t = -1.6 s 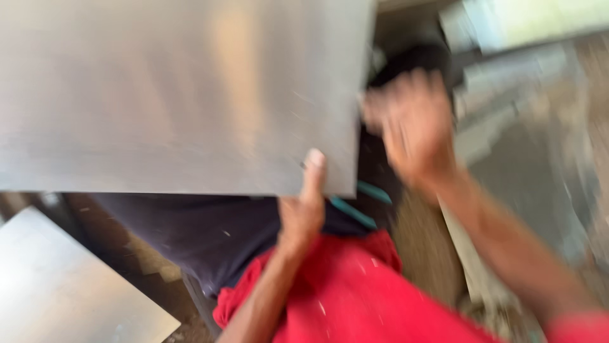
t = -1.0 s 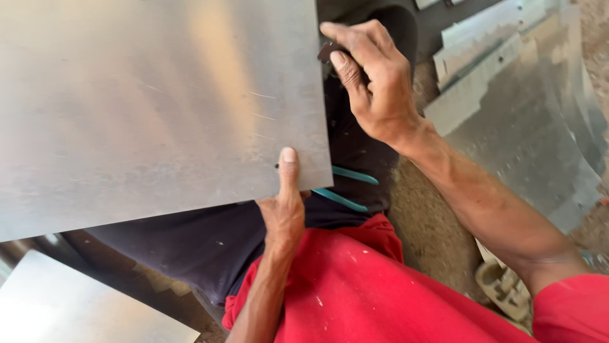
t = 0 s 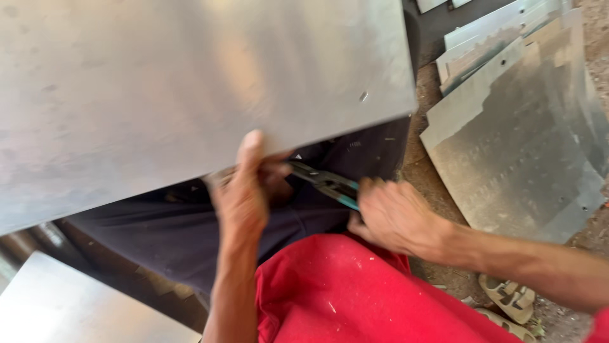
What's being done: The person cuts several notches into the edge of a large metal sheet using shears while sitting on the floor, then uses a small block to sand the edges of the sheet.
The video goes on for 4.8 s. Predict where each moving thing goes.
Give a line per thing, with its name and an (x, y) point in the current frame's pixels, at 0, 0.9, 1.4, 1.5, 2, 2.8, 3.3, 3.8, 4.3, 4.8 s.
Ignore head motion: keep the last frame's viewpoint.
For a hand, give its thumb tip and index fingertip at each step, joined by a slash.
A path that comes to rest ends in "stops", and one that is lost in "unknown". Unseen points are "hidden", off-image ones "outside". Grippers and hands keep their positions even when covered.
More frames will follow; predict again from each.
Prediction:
large notched metal sheet: (195, 86) (218, 55) (211, 63) (208, 70) (146, 119) (141, 126) (130, 120) (129, 115) (100, 153) (67, 183)
teal-handled metal shears: (335, 186) (394, 160) (377, 139) (373, 150) (309, 190) (231, 211) (233, 199) (290, 191) (255, 194) (190, 208)
small rectangular metal offcut: hidden hidden hidden hidden hidden (192, 201) (208, 199) (178, 231) hidden hidden
left hand: (251, 133)/(264, 142) (343, 93)/(346, 97) (339, 100)/(342, 101) (340, 102)/(341, 104) (171, 196)/(174, 197) (200, 208)/(210, 209) (219, 207)/(227, 207) (178, 209)/(170, 207) (155, 235)/(165, 229) (109, 269)/(101, 251)
right hand: (368, 215)/(382, 202) (400, 222)/(375, 206) (381, 199)/(372, 198) (379, 211)/(366, 206) (368, 211)/(347, 193) (303, 212)/(294, 208) (302, 201)/(301, 195) (350, 193)/(346, 190) (326, 182)/(304, 179) (260, 180)/(258, 177)

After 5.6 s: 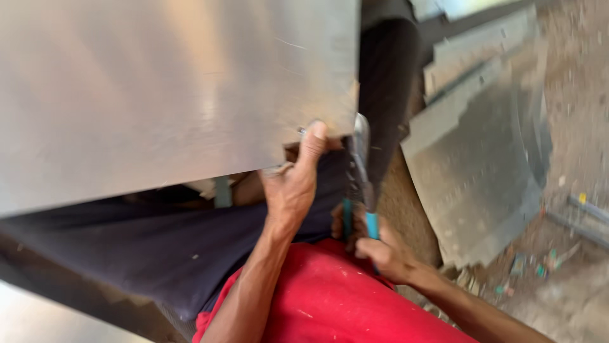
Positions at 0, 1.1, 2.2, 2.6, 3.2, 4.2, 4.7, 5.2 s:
large notched metal sheet: (176, 91) (159, 116) (75, 185) (69, 189) (71, 190) (82, 189) (75, 193) (112, 102)
teal-handled metal shears: (362, 181) (348, 176) (250, 160) (240, 209) (247, 182) (248, 187) (230, 228) (309, 264)
left hand: (319, 133)/(320, 130) (290, 166)/(285, 162) (146, 216)/(146, 200) (154, 207)/(149, 200) (141, 218)/(144, 209) (154, 225)/(157, 219) (136, 242)/(139, 233) (258, 221)/(267, 230)
right hand: (362, 246)/(336, 218) (358, 212)/(356, 204) (311, 166)/(307, 160) (299, 243)/(281, 225) (313, 191)/(291, 180) (304, 200)/(295, 186) (291, 234)/(282, 229) (383, 242)/(375, 223)

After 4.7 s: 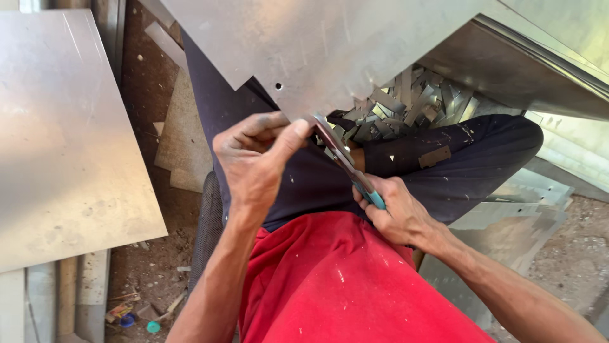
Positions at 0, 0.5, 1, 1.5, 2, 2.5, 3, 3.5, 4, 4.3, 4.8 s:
large notched metal sheet: (319, 43) outside outside outside outside outside outside outside outside outside hidden
teal-handled metal shears: (349, 167) (374, 227) stops
small flat dark brown block: (434, 156) (434, 156) (434, 156) (434, 156) (434, 156) (434, 156) (434, 156) (434, 156) (434, 156) (434, 156) (519, 165)
left hand: (295, 120)/(291, 116) (390, 175)/(389, 188) (263, 15)/(246, 24) (316, 103)/(303, 99) outside/(584, 25) outside/(534, 8) outside (416, 25)/outside (477, 96)/(564, 96) (457, 93)/(553, 92) (480, 95)/(568, 91)
right hand: (373, 208)/(364, 200) (402, 270)/(400, 251) (494, 114)/(479, 135) (485, 165)/(480, 170) (510, 139)/(506, 145) (499, 105)/(500, 113) (538, 117)/(535, 122) (583, 109)/(583, 103) (399, 154)/(398, 140) (457, 173)/(463, 163) (427, 160)/(422, 148)

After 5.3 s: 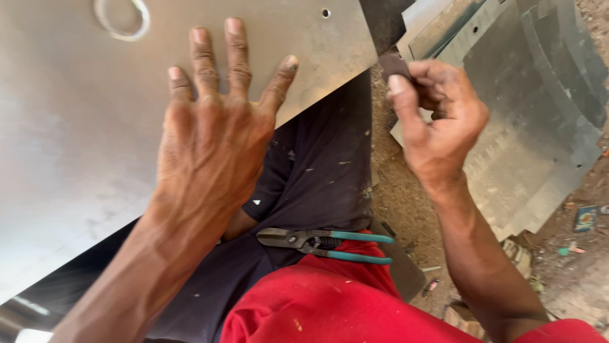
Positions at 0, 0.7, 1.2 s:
small flat dark brown block: (396, 71) (444, 32) (371, 79)
large metal sheet with a stamped ring: (133, 100) (190, 46) (194, 41)
left hand: (253, 106)/(302, 43) (271, 99)/(305, 54) (277, 97)/(308, 49)
right hand: (400, 80)/(405, 67) (448, 43)/(443, 37) (350, 101)/(359, 105)

